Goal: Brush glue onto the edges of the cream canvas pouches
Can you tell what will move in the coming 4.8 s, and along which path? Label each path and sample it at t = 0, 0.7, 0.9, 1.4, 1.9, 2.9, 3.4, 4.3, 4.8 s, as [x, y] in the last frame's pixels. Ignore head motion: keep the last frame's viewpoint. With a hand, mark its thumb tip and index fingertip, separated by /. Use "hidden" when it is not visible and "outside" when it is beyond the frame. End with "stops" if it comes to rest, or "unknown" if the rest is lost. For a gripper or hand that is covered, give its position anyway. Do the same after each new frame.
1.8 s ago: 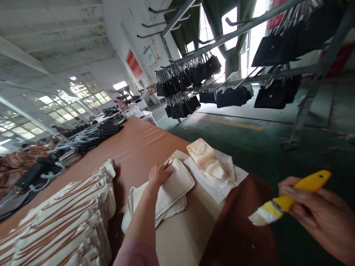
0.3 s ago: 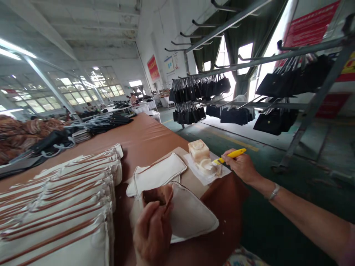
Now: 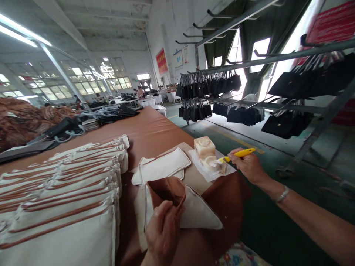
yellow-handled glue brush: [235, 156] [219, 153] [222, 151] [228, 163] [245, 175] [259, 183] [273, 182] [246, 178] [231, 166]
cream canvas pouch with brown trim: [182, 207] [192, 206] [191, 206] [194, 207] [205, 229] [207, 231] [226, 249] [179, 212] [187, 211]
left hand: [176, 210]/[176, 210] [203, 184]/[203, 183] [206, 185]/[205, 181] [201, 183]/[204, 187] [207, 194]/[208, 196] [225, 225]/[229, 223] [227, 211]/[227, 212] [175, 179]/[172, 187] [189, 177]/[185, 179]
right hand: [231, 155]/[231, 157] [217, 155]/[216, 156] [219, 153]/[218, 154] [227, 164]/[224, 165] [243, 169]/[242, 174] [254, 174]/[254, 180] [272, 169]/[274, 175] [249, 170]/[255, 180] [233, 159]/[236, 166]

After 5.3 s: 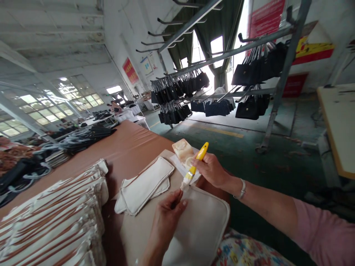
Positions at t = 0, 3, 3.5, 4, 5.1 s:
yellow-handled glue brush: [195, 166] [184, 193] [213, 171] [222, 173] [231, 177]
cream canvas pouch with brown trim: [194, 228] hidden [57, 251] stops
cream canvas pouch with brown trim: [147, 185] [147, 185] [147, 185] [147, 179] [156, 218]
cream canvas pouch with brown trim: [160, 188] [160, 188] [160, 188] [160, 188] [179, 219]
right hand: [193, 160]/[196, 164] [180, 181]/[188, 191] [212, 162]/[214, 168] [220, 165]/[222, 168] [230, 168]/[231, 171]

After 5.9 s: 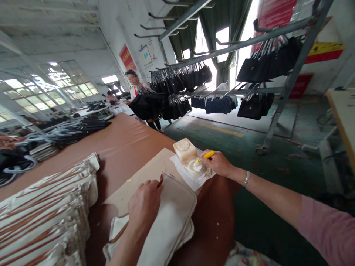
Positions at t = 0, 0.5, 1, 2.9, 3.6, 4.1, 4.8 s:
yellow-handled glue brush: [204, 157] [212, 168] [200, 180] [236, 184] [186, 187] [190, 197] [226, 248]
cream canvas pouch with brown trim: [162, 225] [165, 244] [176, 258] outside outside outside outside
left hand: [160, 188]/[159, 192] [167, 204]/[167, 196] [179, 220]/[180, 211] [142, 250]/outside [166, 225]/[166, 223] [177, 241]/[176, 243] outside
right hand: [202, 161]/[201, 162] [209, 169]/[209, 170] [197, 175]/[199, 179] [236, 172]/[244, 184] [182, 181]/[186, 188] [186, 193]/[189, 197] [218, 238]/[224, 247]

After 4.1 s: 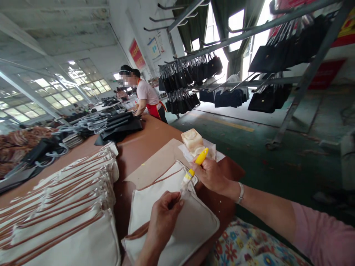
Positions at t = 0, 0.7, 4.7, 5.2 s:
yellow-handled glue brush: [194, 168] [219, 196] [233, 160] [203, 146]
cream canvas pouch with brown trim: [179, 236] [168, 256] [81, 236] [81, 236]
cream canvas pouch with brown trim: [150, 198] [150, 198] [170, 213] [177, 199]
left hand: [183, 201]/[183, 203] [192, 231]/[195, 225] [167, 188]/[167, 191] [166, 185]/[168, 189]
right hand: [191, 165]/[194, 169] [213, 190]/[218, 197] [233, 153]/[230, 156] [202, 146]/[202, 148]

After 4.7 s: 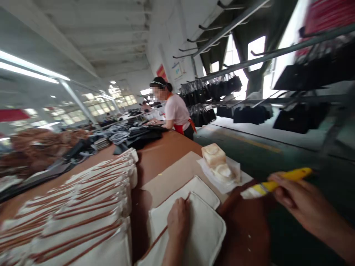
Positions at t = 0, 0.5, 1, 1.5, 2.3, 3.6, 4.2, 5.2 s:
yellow-handled glue brush: [274, 185] [231, 163] [244, 178] [255, 171] [257, 176] [290, 180] [237, 181] [242, 180]
cream canvas pouch with brown trim: [191, 236] [200, 220] [199, 225] [215, 242] outside [178, 244] [194, 241] outside
left hand: [188, 204]/[188, 209] [188, 201]/[188, 206] [189, 200]/[189, 203] [204, 209]/[205, 208] [235, 232]/[233, 235] [157, 185]/[165, 195] [193, 205]/[192, 209] [227, 238]/[226, 245]
right hand: [274, 176]/[269, 179] [230, 163]/[229, 165] [243, 180]/[238, 179] [251, 168]/[250, 176] [253, 171]/[254, 181] [291, 167]/[294, 174] [237, 174]/[242, 183] [238, 174]/[243, 187]

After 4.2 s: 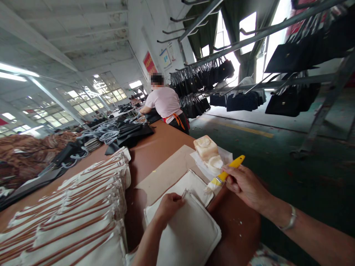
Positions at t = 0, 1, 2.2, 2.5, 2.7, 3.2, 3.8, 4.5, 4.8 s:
yellow-handled glue brush: [224, 175] [229, 175] [250, 197] [251, 192] [245, 188] [229, 151] [239, 167] [246, 174] [246, 162]
cream canvas pouch with brown trim: [186, 235] outside outside outside outside hidden hidden hidden hidden
cream canvas pouch with brown trim: [180, 192] [180, 192] [180, 192] [180, 192] [178, 209] [185, 196] [197, 209] [227, 258] outside
left hand: [184, 200]/[183, 204] [213, 238]/[212, 243] outside [146, 208]/[146, 202] [180, 178]/[178, 176] [182, 173]/[183, 173] [190, 178]/[191, 176] [206, 202]/[208, 199] [214, 217]/[212, 216]
right hand: [224, 167]/[229, 176] [224, 170]/[230, 182] [245, 187]/[257, 198] [248, 179]/[260, 196] [245, 176]/[255, 194] [226, 152]/[224, 155] [236, 169]/[232, 170] [240, 169]/[243, 181] [240, 159]/[240, 166]

